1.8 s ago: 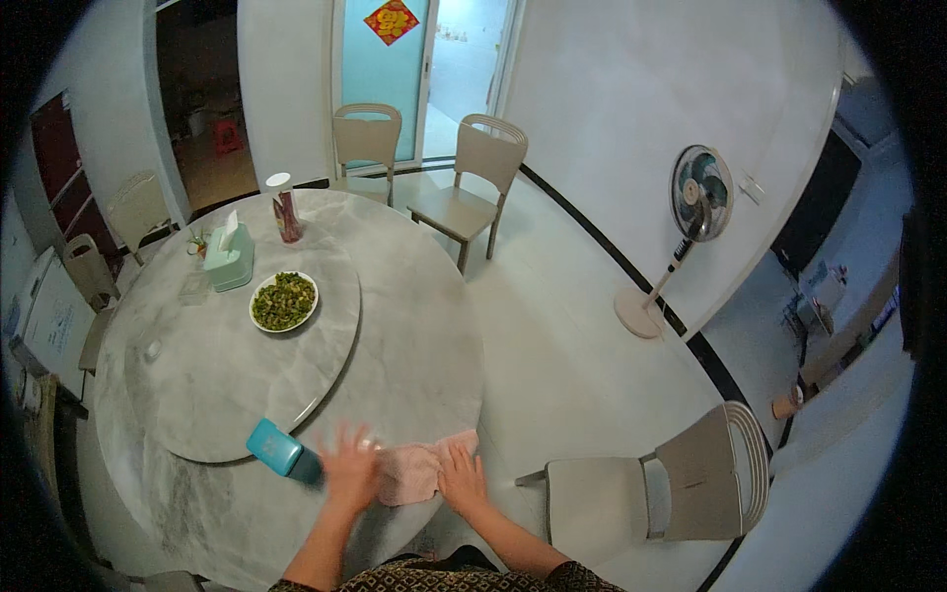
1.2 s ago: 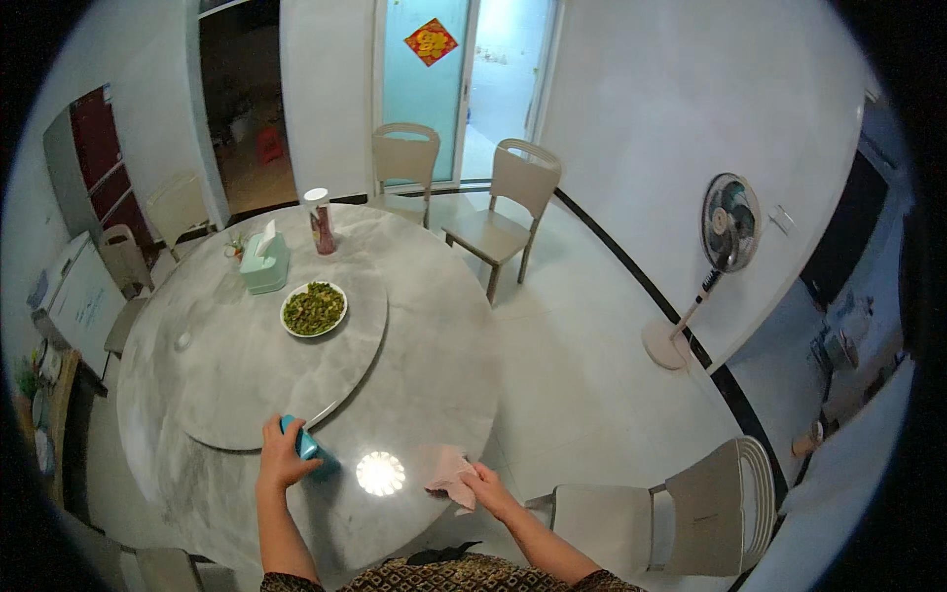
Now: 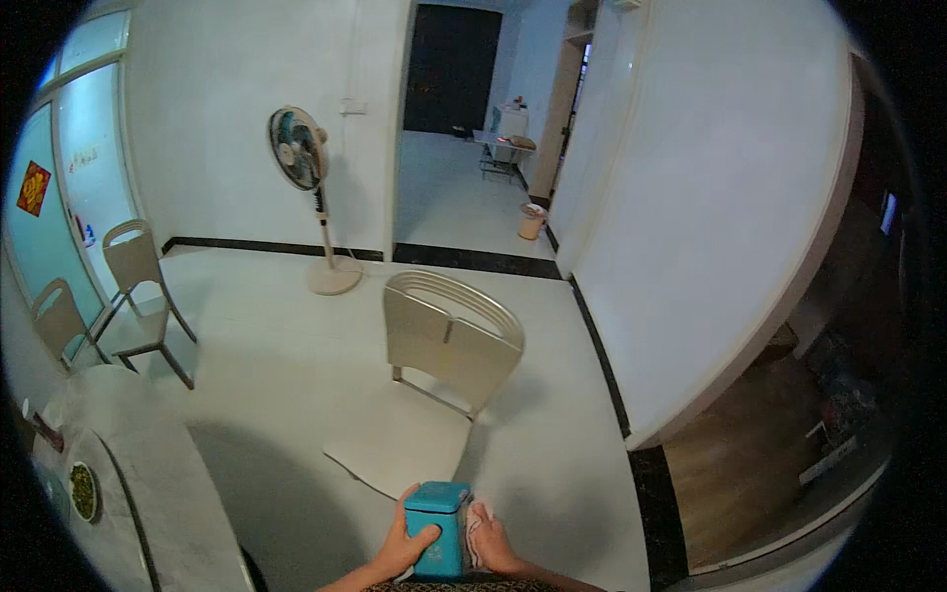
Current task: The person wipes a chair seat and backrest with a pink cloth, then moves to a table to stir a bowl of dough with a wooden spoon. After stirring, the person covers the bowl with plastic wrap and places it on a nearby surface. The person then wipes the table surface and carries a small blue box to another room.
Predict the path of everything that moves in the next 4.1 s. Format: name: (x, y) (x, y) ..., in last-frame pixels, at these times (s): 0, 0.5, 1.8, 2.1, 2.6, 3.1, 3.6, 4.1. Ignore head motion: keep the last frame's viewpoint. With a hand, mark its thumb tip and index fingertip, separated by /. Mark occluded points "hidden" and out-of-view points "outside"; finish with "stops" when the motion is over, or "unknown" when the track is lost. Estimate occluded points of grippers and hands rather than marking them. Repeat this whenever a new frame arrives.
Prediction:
blue tin box: (438, 528) (530, 463) (568, 294) (549, 256) (527, 192) (521, 185) (495, 154) (492, 149)
pink cloth: (476, 533) (551, 489) (574, 249) (554, 229) (536, 207) (534, 173) (507, 157) (505, 152)
left hand: (439, 527)/(416, 490) (531, 451)/(512, 442) (562, 285)/(555, 291) (545, 248)/(535, 253) (530, 190)/(511, 190) (519, 183)/(515, 186) (498, 153)/(489, 155) (487, 146)/(491, 154)
right hand: (474, 507)/(469, 530) (543, 510)/(558, 468) (577, 248)/(571, 251) (557, 227)/(552, 235) (535, 207)/(530, 205) (533, 173)/(529, 177) (505, 156)/(505, 157) (503, 153)/(501, 157)

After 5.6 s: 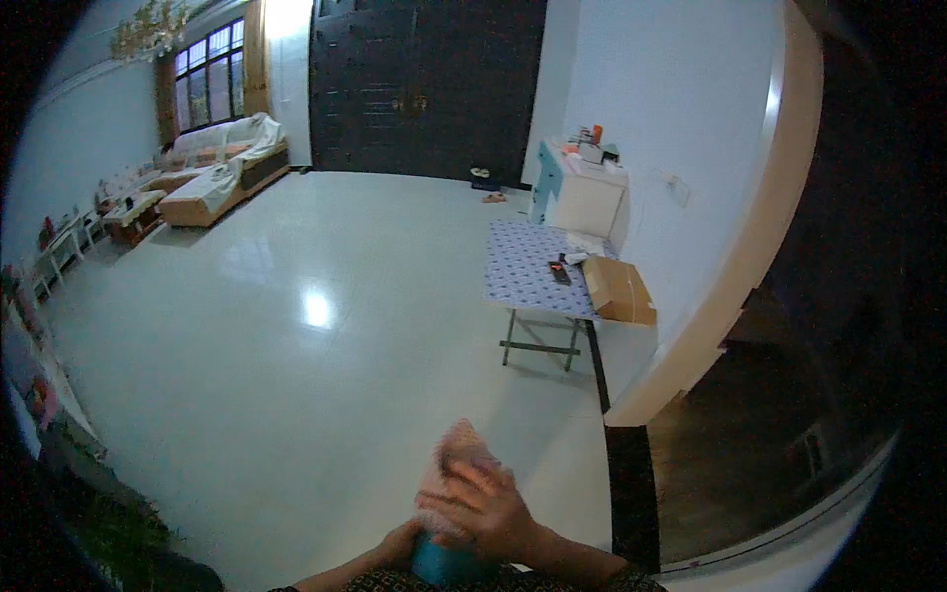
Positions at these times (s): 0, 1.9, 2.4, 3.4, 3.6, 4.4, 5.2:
blue tin box: hidden hidden hidden (472, 230) (478, 236) (499, 251) (507, 259)
pink cloth: (451, 466) hidden hidden (487, 227) (489, 226) (494, 216) (502, 237)
right hand: (434, 527)/(429, 493) (556, 296)/(576, 298) (553, 292)/(573, 291) (490, 233)/(488, 221) (493, 230)/(491, 218) (498, 218)/(490, 211) (503, 230)/(495, 237)

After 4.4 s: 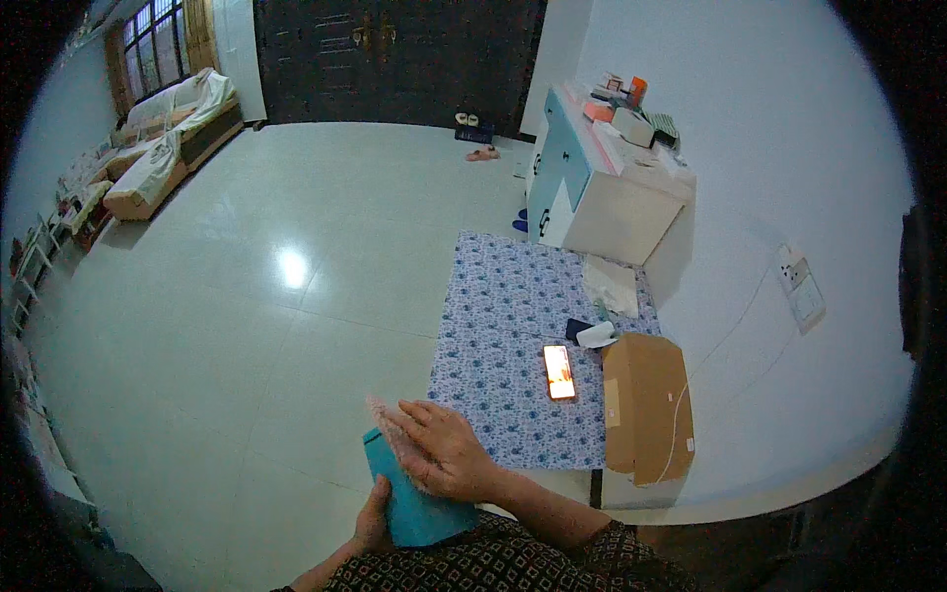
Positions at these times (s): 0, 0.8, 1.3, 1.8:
blue tin box: (414, 500) (429, 520) (360, 516) (273, 512)
pink cloth: (398, 440) (424, 460) (395, 487) (361, 507)
left hand: (376, 470)/(407, 458) (407, 522)/(402, 487) (349, 543)/(321, 503) (306, 530)/(245, 522)
right hand: (405, 458)/(390, 411) (427, 451)/(411, 449) (379, 470)/(366, 462) (357, 503)/(338, 477)

